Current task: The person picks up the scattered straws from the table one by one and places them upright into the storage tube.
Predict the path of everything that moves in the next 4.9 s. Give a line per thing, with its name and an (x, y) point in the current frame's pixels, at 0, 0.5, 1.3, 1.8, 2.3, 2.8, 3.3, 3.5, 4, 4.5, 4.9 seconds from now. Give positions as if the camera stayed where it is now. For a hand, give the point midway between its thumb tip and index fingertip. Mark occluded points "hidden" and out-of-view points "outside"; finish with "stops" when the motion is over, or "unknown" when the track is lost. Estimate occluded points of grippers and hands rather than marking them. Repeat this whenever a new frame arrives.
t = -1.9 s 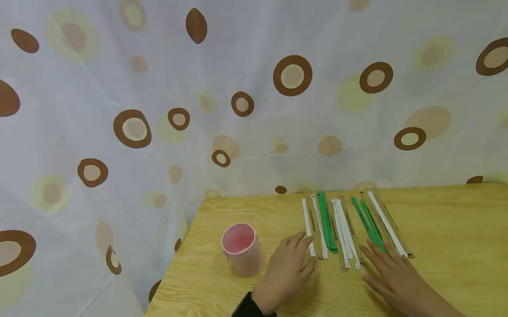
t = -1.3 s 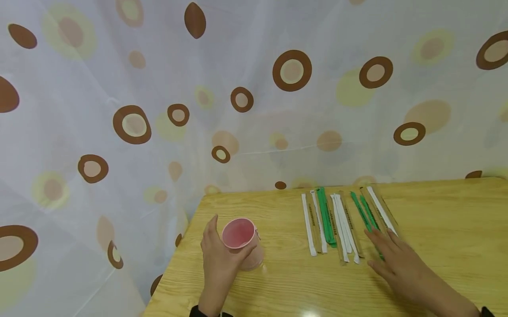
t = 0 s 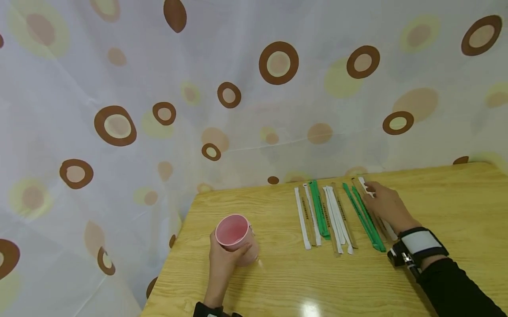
brown paper-wrapped straw: (376, 197) (376, 196) (373, 199) (363, 194) (335, 196) (286, 213) (254, 213) (237, 219) (229, 222) (223, 225) (221, 227)
right hand: (365, 186) (376, 196) (372, 199) (361, 187) (334, 190) (290, 212) (258, 212) (242, 218) (237, 222) (232, 225) (230, 227)

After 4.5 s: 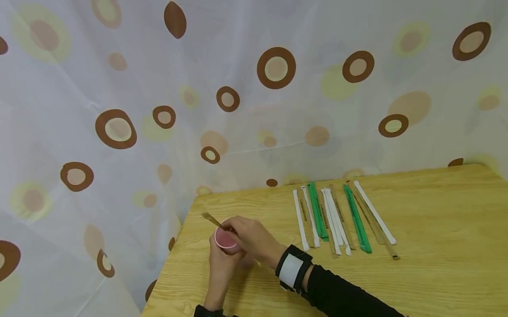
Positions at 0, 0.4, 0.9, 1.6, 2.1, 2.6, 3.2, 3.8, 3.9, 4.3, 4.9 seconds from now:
brown paper-wrapped straw: (222, 227) (219, 228) (210, 239) stops
white paper-wrapped straw: (375, 212) (375, 212) (375, 212) (375, 212) (375, 212) (375, 212) (375, 211) (371, 198) (369, 192) (362, 185) (352, 183)
right hand: (231, 226) (229, 229) (238, 221) (283, 231) (323, 209) (380, 210) (380, 213) (375, 203) (372, 200) (364, 194) (354, 194)

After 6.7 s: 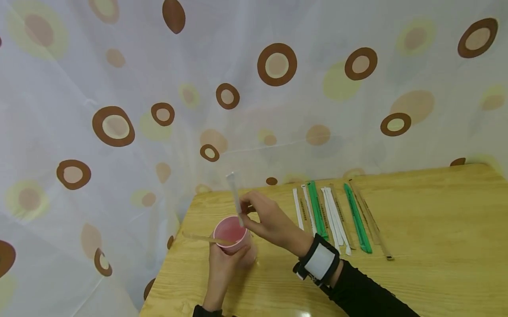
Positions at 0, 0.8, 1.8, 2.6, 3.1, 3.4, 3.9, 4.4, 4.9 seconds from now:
white paper-wrapped straw: (237, 203) (213, 222) (208, 237) stops
brown paper-wrapped straw: (373, 225) (373, 225) (373, 225) (373, 225) (373, 225) (372, 221) (372, 212) (367, 197) (360, 180)
right hand: (247, 211) (233, 227) (257, 218) (357, 203) (376, 215) (376, 224) (372, 210) (366, 198) (361, 187)

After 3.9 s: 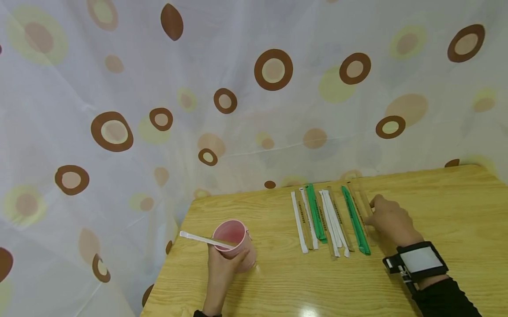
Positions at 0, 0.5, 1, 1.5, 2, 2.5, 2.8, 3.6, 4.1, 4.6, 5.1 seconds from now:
brown paper-wrapped straw: (369, 213) (364, 198) (357, 182) (353, 182) (349, 183) (331, 192) (305, 198) (237, 206) (224, 220) (215, 245) (215, 245)
right hand: (370, 211) (363, 200) (358, 188) (353, 188) (351, 190) (334, 194) (309, 204) (244, 209) (236, 224) (243, 221) (292, 198)

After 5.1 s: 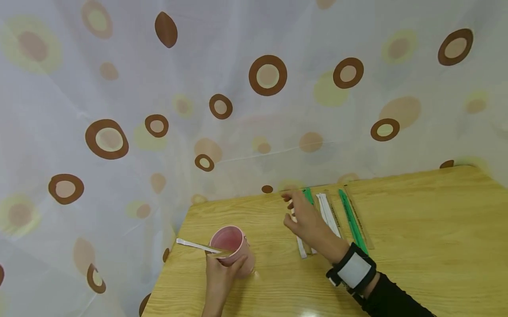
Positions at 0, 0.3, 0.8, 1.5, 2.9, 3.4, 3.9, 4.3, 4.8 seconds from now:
brown paper-wrapped straw: (359, 217) (359, 217) (359, 217) (355, 209) (326, 181) (302, 196) (279, 211) (263, 207) (247, 206)
right hand: (289, 202) (331, 202) (362, 212) (355, 212) (330, 195) (311, 211) (288, 223) (272, 219) (256, 217)

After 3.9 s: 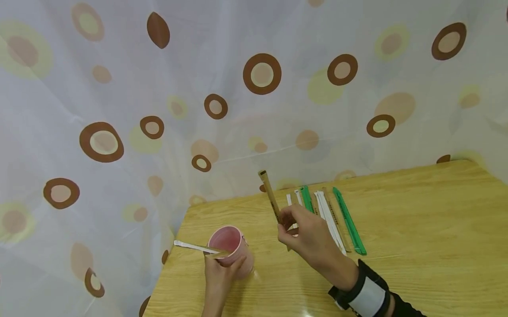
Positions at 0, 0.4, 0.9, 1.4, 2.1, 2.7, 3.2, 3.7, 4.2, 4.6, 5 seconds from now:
brown paper-wrapped straw: (275, 210) (259, 206) (244, 206) (235, 212) (224, 216) (213, 258) stops
right hand: (285, 221) (269, 218) (252, 216) (244, 220) (235, 224) (235, 235) (261, 235) (330, 213) (352, 222) (354, 226) (356, 225)

